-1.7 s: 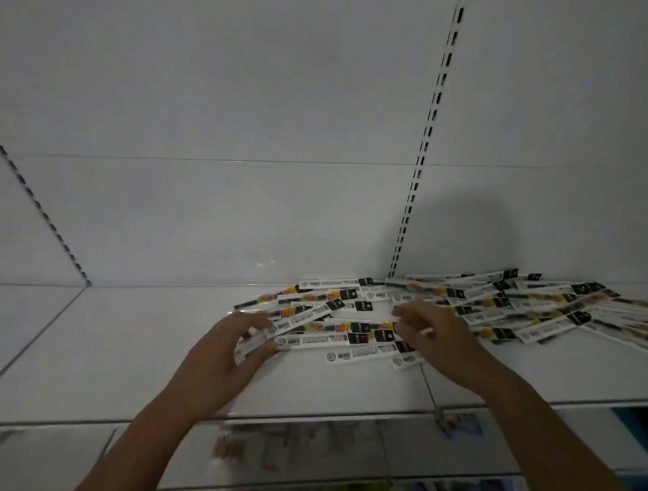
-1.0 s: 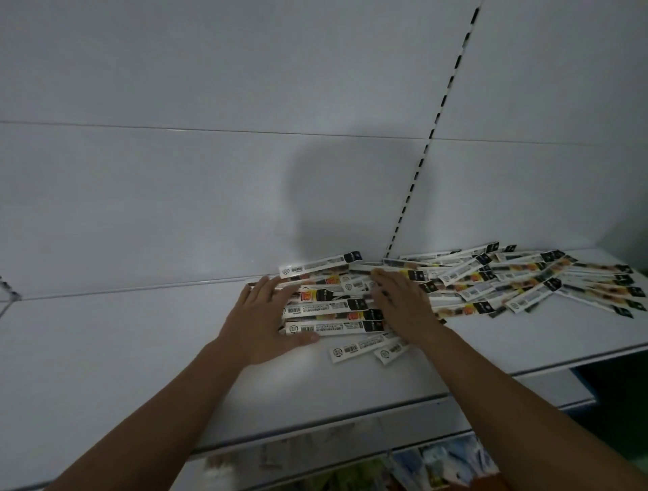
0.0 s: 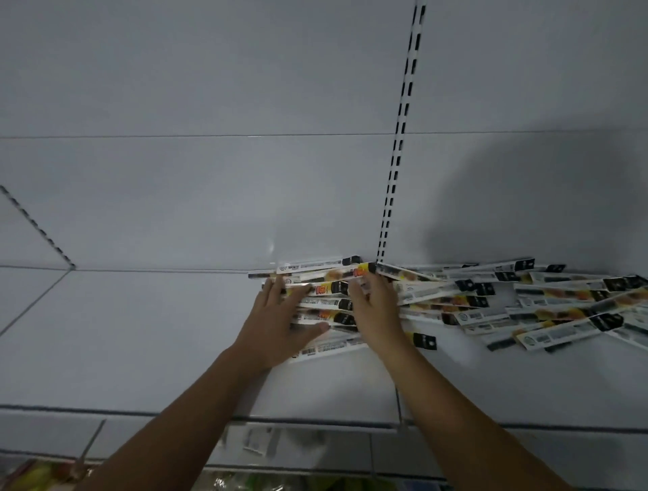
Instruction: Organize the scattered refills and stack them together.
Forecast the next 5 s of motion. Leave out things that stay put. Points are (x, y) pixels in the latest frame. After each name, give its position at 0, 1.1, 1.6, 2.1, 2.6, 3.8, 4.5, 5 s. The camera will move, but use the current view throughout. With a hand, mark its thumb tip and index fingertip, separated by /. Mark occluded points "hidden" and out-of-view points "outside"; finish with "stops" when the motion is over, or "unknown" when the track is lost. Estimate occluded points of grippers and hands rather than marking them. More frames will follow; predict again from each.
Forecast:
pile of packaged pen refills: (324, 304) (333, 306) (339, 306) (341, 309) (341, 310) (335, 313) (332, 317) (327, 312)
left hand: (325, 326)/(308, 281) (310, 299)/(298, 265) (313, 302)/(301, 268) (326, 298)/(318, 270) (319, 302)/(311, 271) (320, 305)/(306, 268) (322, 306)/(306, 270) (315, 307)/(281, 242)
right hand: (351, 281)/(355, 277) (395, 265)/(391, 263) (397, 290)/(399, 282) (406, 289)/(404, 282) (420, 301)/(406, 298) (349, 253)/(354, 261) (329, 273)/(325, 261) (356, 286)/(345, 265)

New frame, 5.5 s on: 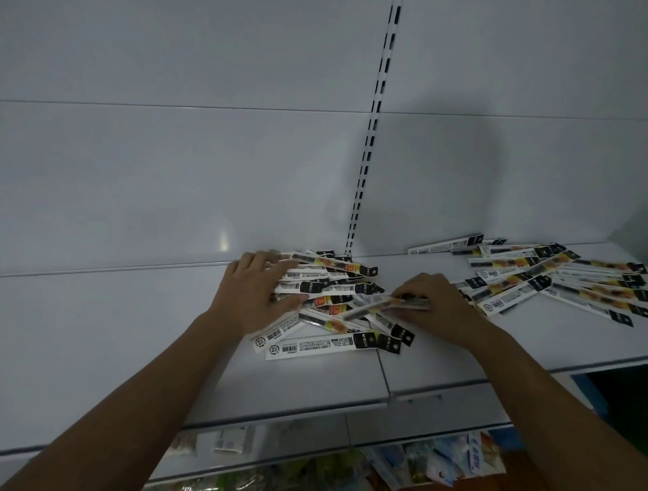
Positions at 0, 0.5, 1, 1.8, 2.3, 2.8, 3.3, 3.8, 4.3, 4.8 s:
pile of packaged pen refills: (319, 299) (322, 300) (325, 297) (330, 301) (329, 295) (330, 282) (331, 277) (338, 282) (336, 281) (331, 288)
left hand: (304, 293)/(295, 259) (294, 305)/(278, 251) (312, 302)/(291, 259) (312, 302)/(288, 255) (318, 320)/(316, 276) (328, 318)/(317, 264) (329, 305)/(307, 260) (315, 319)/(299, 254) (310, 290)/(284, 243) (310, 267)/(289, 242)
right hand: (388, 312)/(389, 300) (403, 295)/(405, 267) (372, 285)/(362, 257) (364, 298)/(364, 271) (353, 336)/(347, 295) (333, 309)/(343, 267) (362, 282)/(367, 269) (384, 307)/(397, 261) (398, 264)/(399, 249) (364, 254)/(378, 243)

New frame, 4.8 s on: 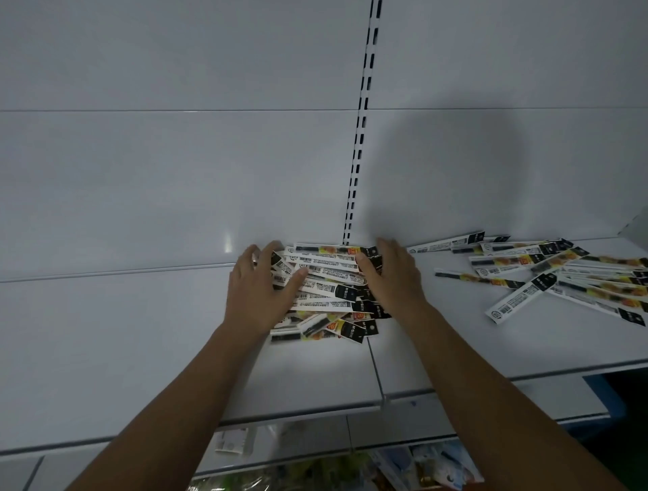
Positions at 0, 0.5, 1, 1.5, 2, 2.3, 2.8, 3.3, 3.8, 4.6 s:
pile of packaged pen refills: (326, 289) (324, 292) (319, 293) (323, 286) (324, 284) (322, 284) (323, 288) (316, 297) (318, 298) (336, 299)
left hand: (303, 268)/(282, 243) (295, 269)/(270, 245) (314, 312)/(282, 253) (299, 323)/(297, 272) (315, 311)/(305, 264) (308, 291)/(277, 256) (304, 255)/(278, 244) (296, 256)/(282, 243) (287, 274)/(281, 259) (338, 290)/(312, 255)
right hand: (358, 254)/(374, 242) (362, 256)/(378, 245) (334, 344)/(342, 269) (356, 314)/(355, 268) (335, 316)/(346, 264) (329, 321)/(359, 257) (339, 255)/(358, 245) (342, 250)/(336, 263) (355, 274)/(349, 265) (475, 274)/(488, 258)

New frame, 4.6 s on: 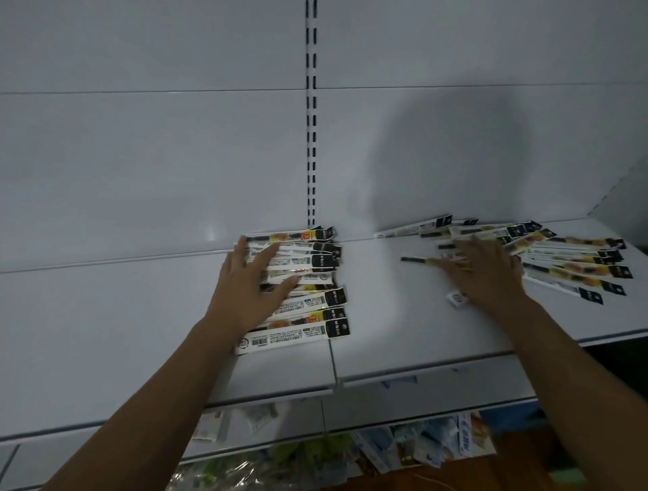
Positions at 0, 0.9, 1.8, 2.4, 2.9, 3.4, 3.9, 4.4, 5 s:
pile of packaged pen refills: (296, 285) (396, 280) (393, 254) (408, 258) (413, 255) (393, 262) (381, 270) stops
loose bunch of packaged pen refills: (486, 248) (486, 249) (463, 236) (479, 241) (466, 243) hidden hidden hidden hidden
left hand: (296, 276)/(273, 242) (393, 252)/(368, 228) (414, 289)/(405, 244) (418, 281)/(383, 232) (418, 258)/(385, 231) (355, 240)/(323, 234) (310, 256)/(309, 235) (308, 254)/(311, 249) (269, 242)/(273, 236)
right hand: (439, 257)/(454, 241) (465, 274)/(469, 249) (462, 249)/(468, 231) (469, 228)/(464, 213) (467, 222)/(462, 218) (432, 234)/(427, 244) (430, 250)/(425, 237) (440, 293)/(440, 289) (392, 253)/(380, 244)

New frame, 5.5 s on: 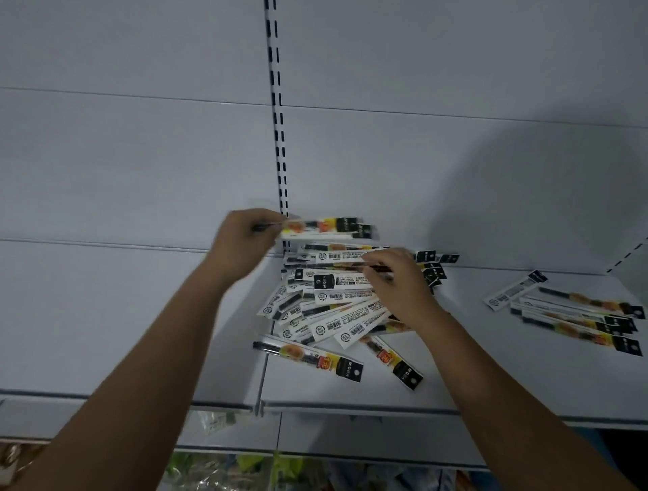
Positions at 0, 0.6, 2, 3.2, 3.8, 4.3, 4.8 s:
pile of packaged pen refills: (334, 294) (353, 290) (360, 294) (365, 293) (361, 303) (356, 298) (356, 288)
left hand: (275, 229)/(288, 221) (347, 336)/(351, 290) (356, 269)/(359, 245) (301, 240)/(321, 247) (323, 299)/(310, 277) (304, 297)/(306, 280) (309, 301)/(301, 279)
right hand: (367, 268)/(361, 258) (370, 354)/(377, 337) (400, 266)/(387, 262) (424, 254)/(414, 262) (407, 291)/(409, 279) (373, 355)/(371, 327) (379, 328)/(380, 305)

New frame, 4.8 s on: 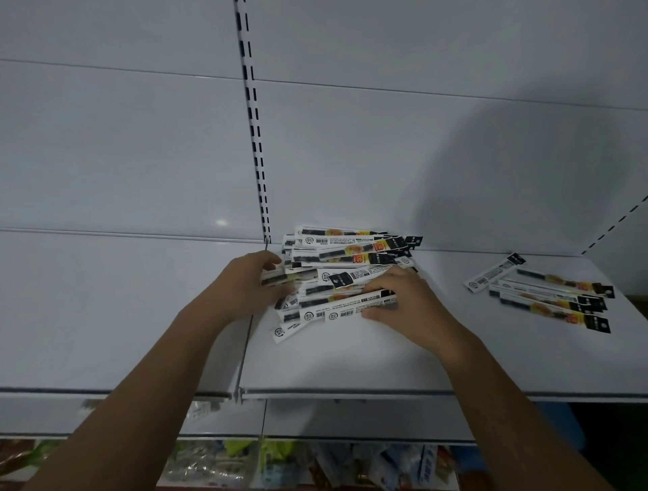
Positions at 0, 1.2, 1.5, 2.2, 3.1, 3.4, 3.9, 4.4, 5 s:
pile of packaged pen refills: (337, 273) (332, 273) (347, 274) (347, 273) (351, 277) stops
left hand: (290, 287)/(282, 265) (265, 221)/(276, 223) (317, 260)/(336, 234) (326, 279)/(293, 246) (334, 295)/(342, 250) (354, 273)/(330, 236) (327, 248)/(317, 229) (313, 231)/(318, 240) (312, 229)/(321, 241)
right hand: (361, 312)/(361, 290) (354, 313)/(353, 292) (350, 313)/(351, 290) (366, 294)/(403, 241) (371, 324)/(372, 268) (357, 321)/(374, 256) (380, 278)/(421, 239) (389, 242)/(386, 248) (399, 233)/(386, 248)

